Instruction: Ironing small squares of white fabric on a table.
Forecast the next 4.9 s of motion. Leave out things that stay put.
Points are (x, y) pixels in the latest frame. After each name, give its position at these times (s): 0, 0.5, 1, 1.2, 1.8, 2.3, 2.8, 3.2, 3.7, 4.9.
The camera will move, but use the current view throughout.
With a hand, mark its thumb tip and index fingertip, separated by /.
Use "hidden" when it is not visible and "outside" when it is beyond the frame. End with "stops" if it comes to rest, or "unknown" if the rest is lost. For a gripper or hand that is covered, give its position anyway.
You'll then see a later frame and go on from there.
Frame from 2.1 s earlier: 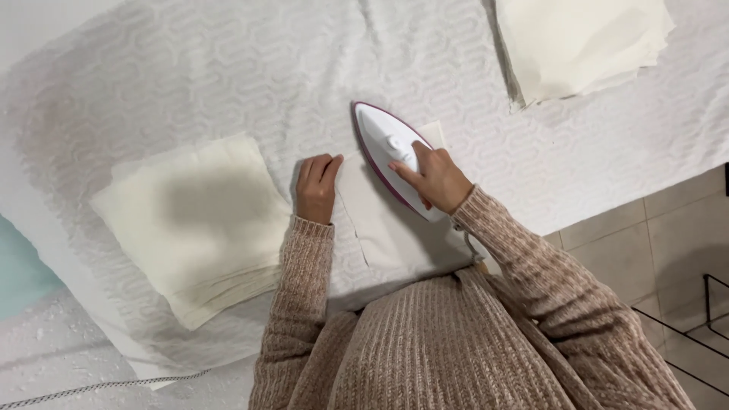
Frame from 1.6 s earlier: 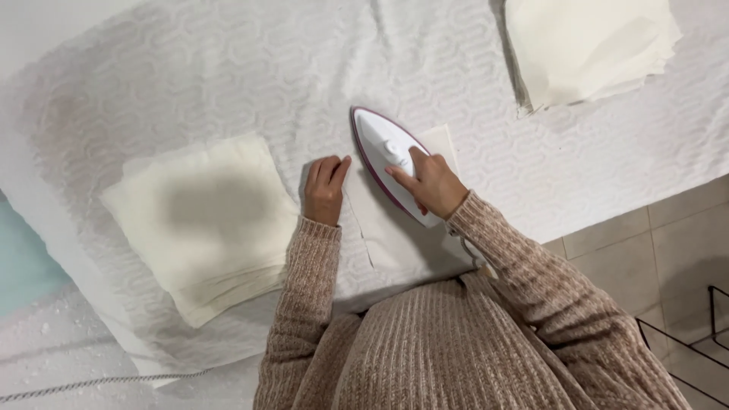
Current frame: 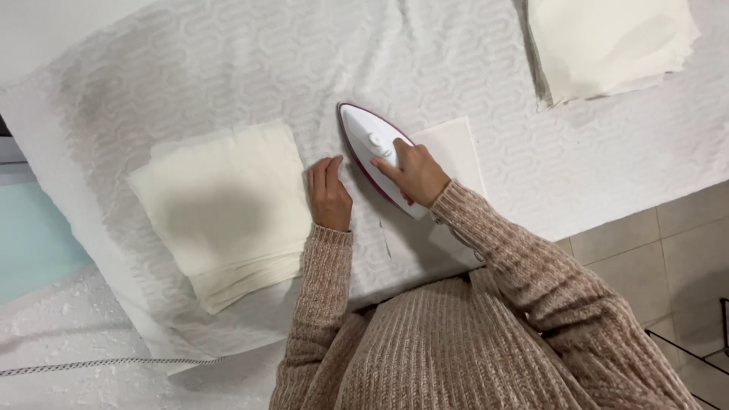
white and purple iron: (382, 156) (386, 163) (439, 149) (456, 146) (531, 181) (559, 183) stops
white fabric square: (426, 196) (426, 196) (426, 196) (426, 196) (426, 196) (456, 210) (434, 203) (420, 196) (405, 185) (405, 185)
left hand: (334, 170)/(342, 159) (332, 172)/(343, 156) (325, 178)/(343, 166) (324, 179)/(343, 168) (428, 156)/(418, 128) (431, 159)/(425, 150) (406, 175)/(406, 154) (377, 175)/(373, 159) (380, 214)/(358, 193) (473, 240)/(472, 234)
right hand: (378, 162)/(395, 168) (379, 163)/(395, 169) (427, 148)/(445, 161) (449, 142)/(464, 157) (529, 178)/(538, 189) (462, 175)/(473, 148) (452, 197)/(455, 185) (449, 143)/(460, 140) (480, 208)/(501, 187) (483, 235)/(485, 231)

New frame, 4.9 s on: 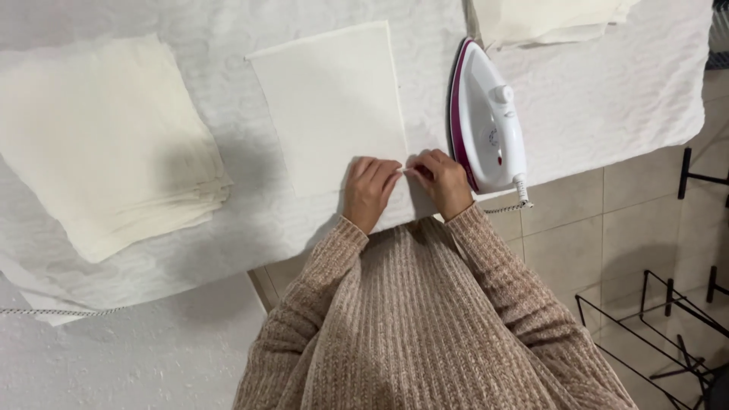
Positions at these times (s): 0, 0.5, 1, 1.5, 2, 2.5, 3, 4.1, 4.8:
white and purple iron: (487, 117) (487, 117) (479, 121) (484, 182) (472, 176) (462, 174) (455, 175) (445, 177) (438, 180)
left hand: (399, 174)/(399, 166) (400, 170)/(398, 164) (396, 169)/(392, 161) (396, 169)/(391, 160) (374, 180)/(370, 173) (377, 175)/(365, 179) (360, 183)/(356, 183) (354, 183)/(347, 185) (351, 186)/(347, 184)
right hand: (411, 171)/(414, 167) (412, 170)/(415, 164) (479, 123)/(514, 94) (473, 201)/(496, 184) (458, 197)/(483, 183) (450, 197)/(471, 180) (442, 197)/(463, 181) (431, 201)/(450, 184) (425, 205)/(444, 188)

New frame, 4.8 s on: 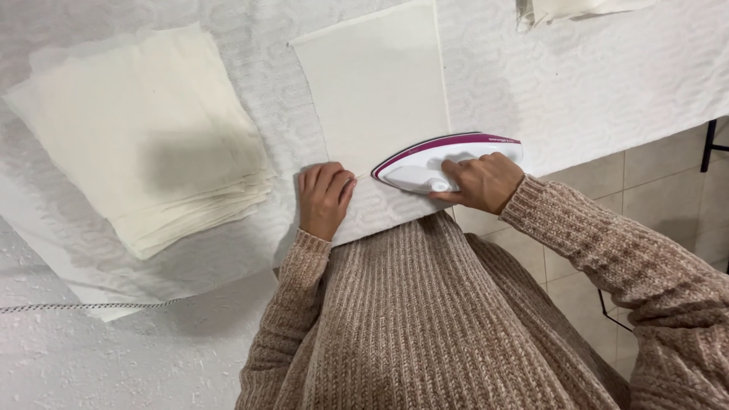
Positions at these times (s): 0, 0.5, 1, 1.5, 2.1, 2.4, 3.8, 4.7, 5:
white and purple iron: (447, 164) (447, 165) (435, 167) (430, 169) (425, 169) (405, 174) (515, 169) (564, 84) (564, 84)
white fabric square: (376, 89) (376, 89) (376, 89) (376, 89) (376, 89) (376, 89) (376, 89) (416, 42) outside
left hand: (356, 177)/(352, 176) (350, 180)/(345, 181) (349, 176)/(339, 181) (349, 182)/(341, 181) (339, 183)/(330, 184) (308, 179)/(306, 175) (381, 201)/(354, 172) outside outside
right hand: (434, 192)/(453, 174) (436, 192)/(455, 174) (424, 195)/(441, 176) (419, 197)/(435, 175) (415, 198)/(430, 177) (394, 201)/(412, 185) (504, 180)/(526, 170) (460, 94)/(490, 64) (469, 32)/(471, 13)

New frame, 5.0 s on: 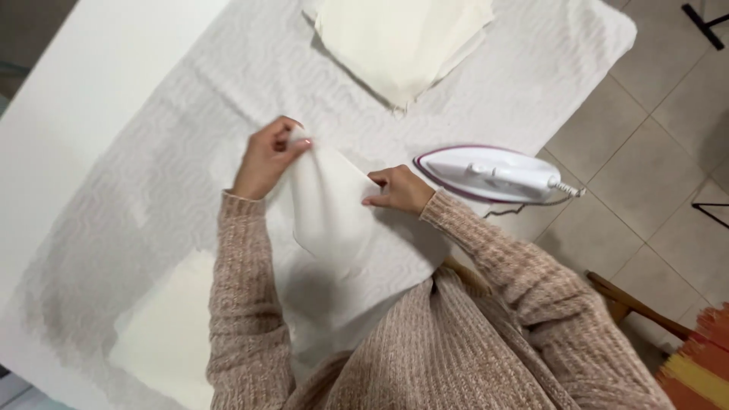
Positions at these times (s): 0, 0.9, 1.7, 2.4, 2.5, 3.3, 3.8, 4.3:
white fabric square: (333, 203) (359, 130) stops
white fabric square: (173, 328) (173, 328) (174, 350) (165, 390) (185, 371) (288, 268) (277, 276) (267, 296)
left hand: (310, 144)/(305, 134) (324, 166)/(314, 146) (239, 354)/(234, 350) (151, 398)/(153, 389) (155, 377)/(157, 368) (255, 243)/(257, 251) (249, 258)/(258, 258) (257, 251)/(249, 242)
right hand: (369, 206)/(365, 188) (416, 143)/(405, 110) (250, 350)/(243, 343) (231, 345)/(230, 345) (260, 317)/(259, 316) (344, 317)/(342, 317) (323, 319)/(328, 318) (327, 324)/(330, 319)

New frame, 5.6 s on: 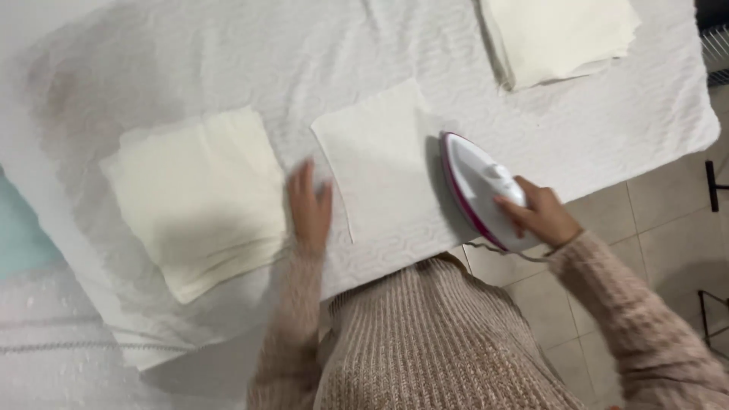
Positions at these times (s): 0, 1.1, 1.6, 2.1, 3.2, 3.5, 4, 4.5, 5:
white and purple iron: (487, 191) (403, 149) (401, 146) (429, 136) (425, 128) (405, 128) (429, 138) (361, 201) (397, 179)
left hand: (337, 183)/(318, 159) (321, 138)/(307, 133) (284, 134)/(267, 113) (320, 187)/(297, 167) (346, 163)/(341, 139) (363, 136)/(351, 108) (361, 138)/(348, 109) (284, 166)/(261, 145) (333, 187)/(305, 164)
right hand: (493, 203)/(505, 208) (392, 152)/(412, 149) (388, 151)/(406, 154) (406, 136)/(430, 135) (409, 125)/(431, 129) (398, 123)/(414, 132) (418, 131)/(434, 141) (351, 213)/(370, 200) (385, 189)/(405, 189)

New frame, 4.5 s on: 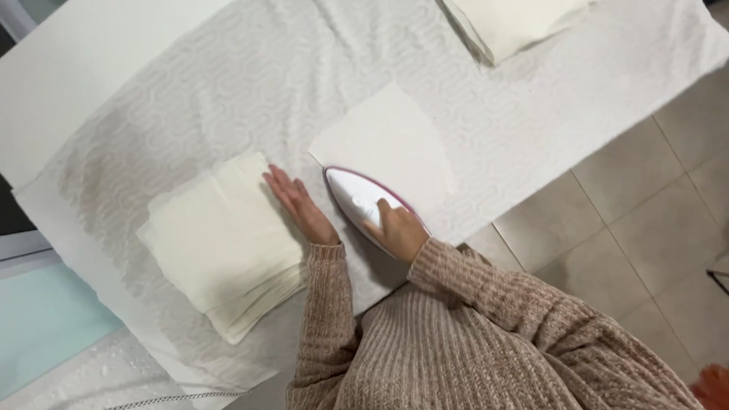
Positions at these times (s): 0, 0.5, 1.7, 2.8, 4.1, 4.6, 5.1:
white and purple iron: (370, 208) (402, 179) (589, 119) (609, 112) stops
white fabric square: (385, 156) (385, 156) (385, 156) (385, 156) (412, 158) (420, 161) (421, 147)
left hand: (287, 192)/(263, 175) (337, 202)/(306, 185) (411, 222)/(375, 209) (426, 232)/(405, 231) (372, 169)/(366, 161) (368, 168)/(366, 161) (364, 169)/(369, 163)
right hand: (363, 221)/(380, 203) (393, 191)/(413, 185) (570, 118)/(594, 95) (516, 197)/(514, 197) (451, 126)/(452, 115) (464, 118)/(463, 113) (471, 115)/(469, 114)

